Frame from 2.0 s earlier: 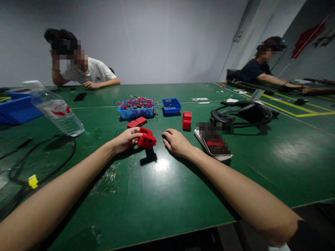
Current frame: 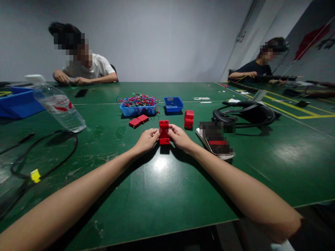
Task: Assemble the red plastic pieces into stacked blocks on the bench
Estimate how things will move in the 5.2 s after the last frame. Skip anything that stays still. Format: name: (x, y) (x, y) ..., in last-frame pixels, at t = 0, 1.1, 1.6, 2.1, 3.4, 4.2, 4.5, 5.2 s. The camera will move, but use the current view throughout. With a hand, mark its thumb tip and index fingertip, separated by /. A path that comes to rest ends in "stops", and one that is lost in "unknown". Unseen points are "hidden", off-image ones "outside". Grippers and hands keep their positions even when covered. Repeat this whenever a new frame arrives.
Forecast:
left hand: (164, 131)/(164, 138) (162, 130)/(165, 135) (161, 131)/(163, 138) (161, 131)/(163, 138) (162, 130)/(165, 136) (169, 144)/(169, 132) (167, 143)/(166, 136) (165, 133)/(163, 143)
right hand: (164, 129)/(162, 128) (164, 130)/(162, 127) (165, 130)/(162, 128) (165, 130)/(162, 128) (164, 130)/(161, 128) (170, 129)/(168, 124) (168, 130)/(168, 126) (169, 124)/(169, 124)

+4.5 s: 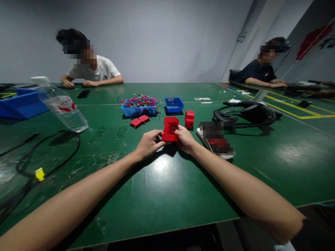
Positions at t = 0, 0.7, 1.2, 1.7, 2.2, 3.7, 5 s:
red U-shaped plastic block: (170, 130) (170, 130) (167, 129) (163, 126) (159, 125) (158, 126) (166, 137)
left hand: (168, 142)/(166, 135) (166, 132)/(164, 142) (160, 128)/(161, 143) (157, 124)/(158, 131) (151, 118)/(155, 129) (158, 125)/(156, 122) (163, 143)/(167, 133)
right hand: (168, 130)/(168, 125) (169, 124)/(169, 124) (168, 124)/(170, 131) (168, 124)/(173, 132) (164, 129)/(169, 129) (165, 129)/(163, 128) (167, 126)/(166, 124)

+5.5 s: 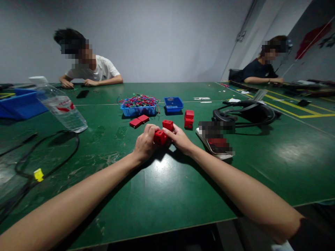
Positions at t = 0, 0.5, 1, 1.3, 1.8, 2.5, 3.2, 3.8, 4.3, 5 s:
red U-shaped plastic block: (163, 134) (170, 130) (168, 133) (164, 135) (166, 134) (164, 133) (164, 133) (170, 130) (169, 130) (164, 127)
left hand: (162, 139)/(159, 131) (159, 140)/(167, 131) (163, 134)/(165, 138) (161, 134)/(163, 137) (161, 132)/(162, 137) (160, 130)/(160, 135) (160, 130)/(161, 134) (170, 144)/(166, 129) (169, 141)/(166, 130) (162, 130)/(162, 127)
right hand: (162, 129)/(163, 127) (168, 127)/(175, 121) (165, 129)/(172, 122) (164, 130)/(166, 122) (165, 129)/(165, 122) (165, 133)/(165, 122) (166, 134)/(165, 122) (170, 124)/(172, 121) (170, 125)/(173, 121) (169, 126)/(170, 118)

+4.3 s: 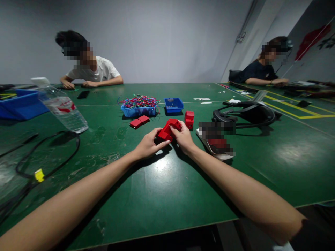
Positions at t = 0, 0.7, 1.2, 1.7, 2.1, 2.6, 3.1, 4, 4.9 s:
red U-shaped plastic block: (169, 130) (165, 128) (165, 127) (164, 128) (161, 123) (164, 132) (167, 132) (167, 132) (158, 134)
left hand: (169, 142)/(167, 131) (162, 131)/(162, 128) (165, 133)/(162, 128) (168, 139)/(166, 130) (166, 136)/(164, 130) (163, 130)/(163, 141) (146, 128)/(140, 117) (159, 139)/(160, 122) (163, 147)/(158, 125)
right hand: (170, 126)/(173, 122) (169, 127)/(170, 119) (171, 123)/(172, 118) (166, 130)/(170, 117) (163, 133)/(168, 114) (158, 143)/(165, 116) (157, 142)/(170, 122) (157, 143)/(169, 121) (157, 147)/(161, 128)

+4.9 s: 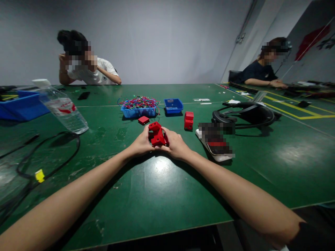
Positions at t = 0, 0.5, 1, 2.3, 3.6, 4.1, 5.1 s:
flat red square plastic piece: hidden (168, 138) (171, 133) (175, 129) (173, 129) (171, 128) (172, 126)
right hand: (156, 147)/(160, 128) (165, 143)/(166, 138) (166, 135)/(169, 127) (178, 121)/(173, 125) (174, 124)/(173, 123) (171, 124)/(173, 124) (169, 130)/(177, 122)

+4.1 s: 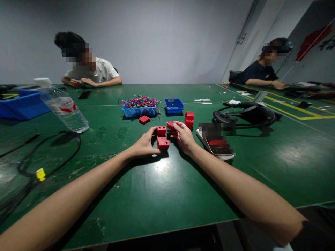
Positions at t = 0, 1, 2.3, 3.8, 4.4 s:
right hand: (173, 124)/(174, 123) (171, 129)/(178, 122) (172, 125)/(176, 123) (178, 129)/(179, 124) (172, 131)/(177, 118)

